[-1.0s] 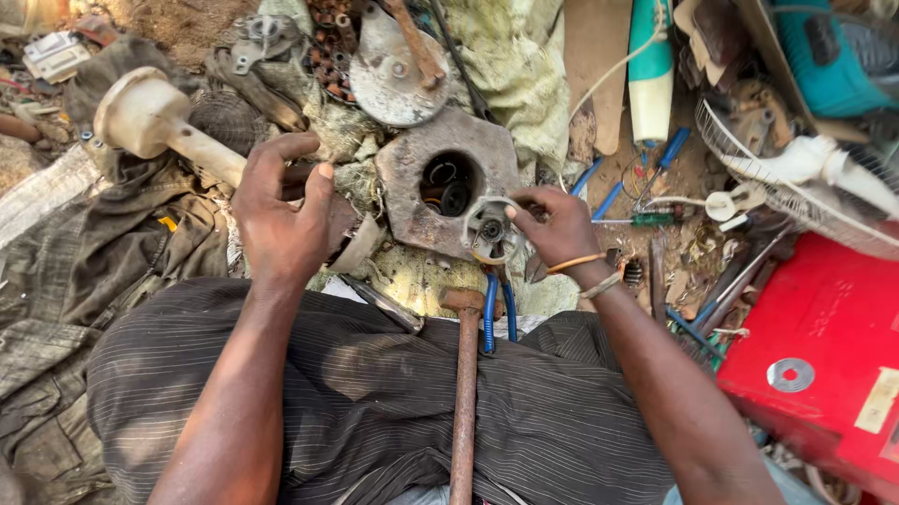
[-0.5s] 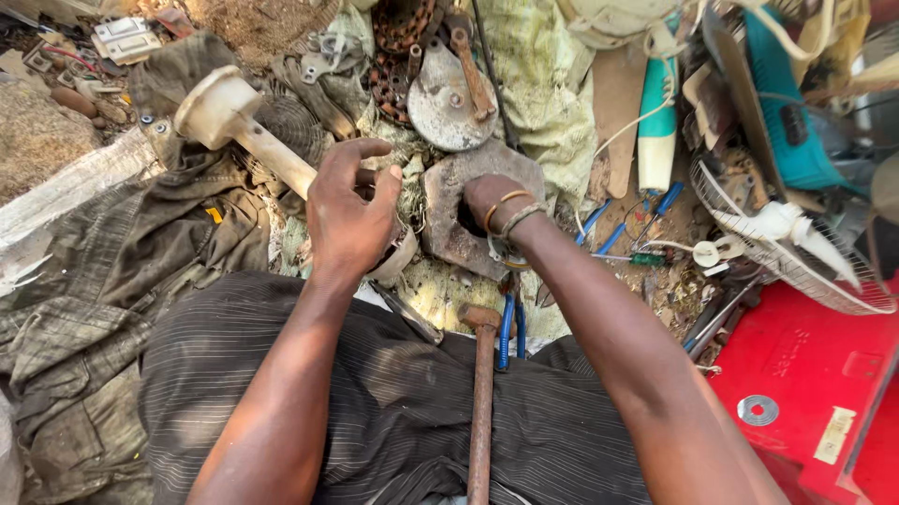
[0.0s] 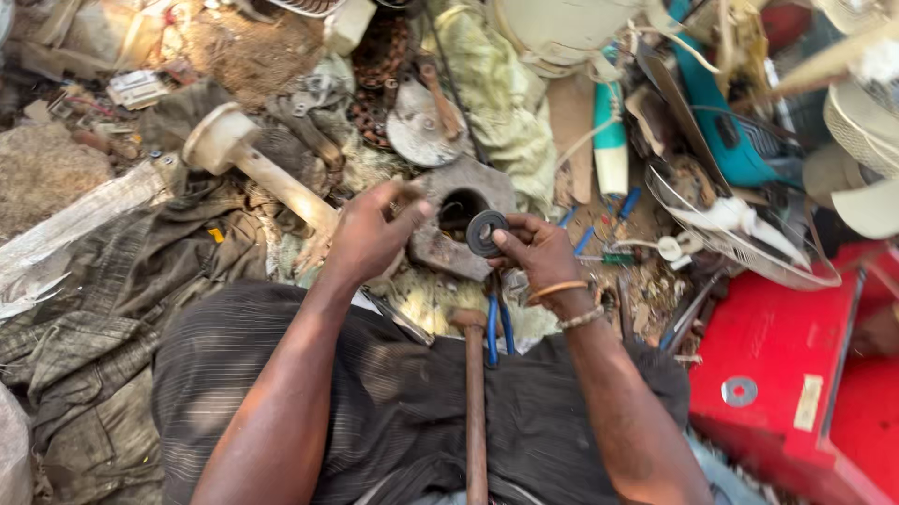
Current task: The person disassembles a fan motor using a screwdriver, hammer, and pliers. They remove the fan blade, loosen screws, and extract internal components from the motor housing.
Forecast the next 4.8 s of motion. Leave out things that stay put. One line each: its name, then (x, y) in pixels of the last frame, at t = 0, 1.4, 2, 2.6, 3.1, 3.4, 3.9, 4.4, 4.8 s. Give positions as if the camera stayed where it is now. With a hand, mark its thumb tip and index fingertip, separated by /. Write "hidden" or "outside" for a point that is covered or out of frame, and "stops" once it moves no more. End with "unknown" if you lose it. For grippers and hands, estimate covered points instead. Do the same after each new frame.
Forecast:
rusty hammer: (475, 390) (475, 390) (475, 390) (475, 390) (475, 390) (475, 390) (477, 394) (483, 388) (501, 412)
round silver motor end bracket: hidden hidden (557, 238) (487, 231) (504, 242) (505, 249) (511, 258) stops
steel punch rod: (402, 321) (402, 321) (422, 329) (429, 325) (466, 248) (500, 209) (520, 218) (522, 224) (524, 225)
left hand: (425, 201)/(420, 186) (400, 210)/(388, 191) (409, 311)/(410, 320) (410, 320)/(421, 304) (469, 258)/(469, 240) (508, 210)/(498, 188) (526, 231)/(513, 213) (523, 246)/(525, 208) (520, 242)/(519, 210)
right hand: (500, 232)/(496, 219) (516, 266)/(553, 220) (568, 238)/(575, 221) (461, 267)/(507, 212) (472, 266)/(527, 224) (483, 273)/(537, 241) (459, 424)/(487, 365) (478, 357)/(464, 357) (492, 393)/(472, 376)

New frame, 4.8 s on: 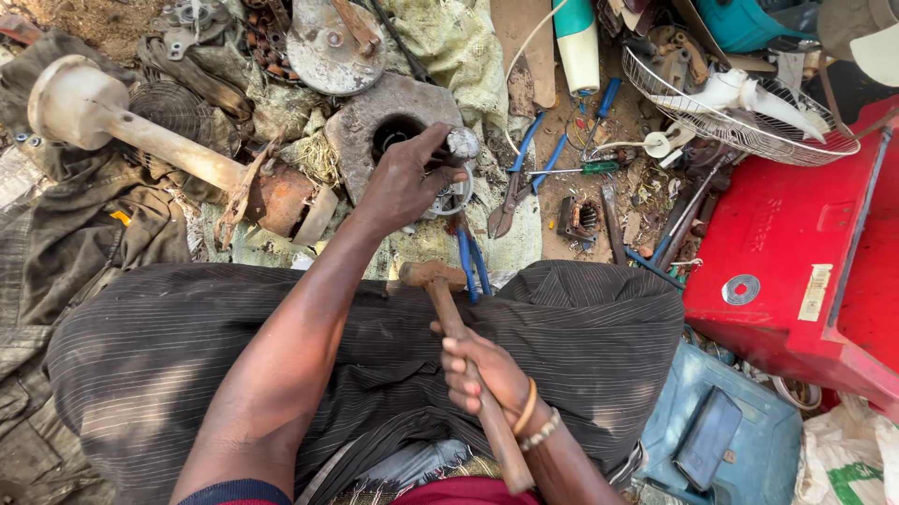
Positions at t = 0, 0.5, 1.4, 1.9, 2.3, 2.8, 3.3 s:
rusty hammer: (465, 358) (557, 317) (722, 287) (766, 314) (617, 220) (603, 227) (571, 248)
left hand: (458, 172)/(452, 134) (467, 173)/(461, 137) (466, 168)/(469, 156) (474, 178)/(470, 140) (466, 169)/(459, 131) (463, 173)/(465, 139) (467, 186)/(465, 153)
right hand: (452, 341)/(432, 326) (535, 337)/(539, 280) (668, 346)/(704, 262) (594, 309)/(614, 263) (579, 275)/(598, 262) (580, 266)/(586, 251) (549, 250)/(553, 243)

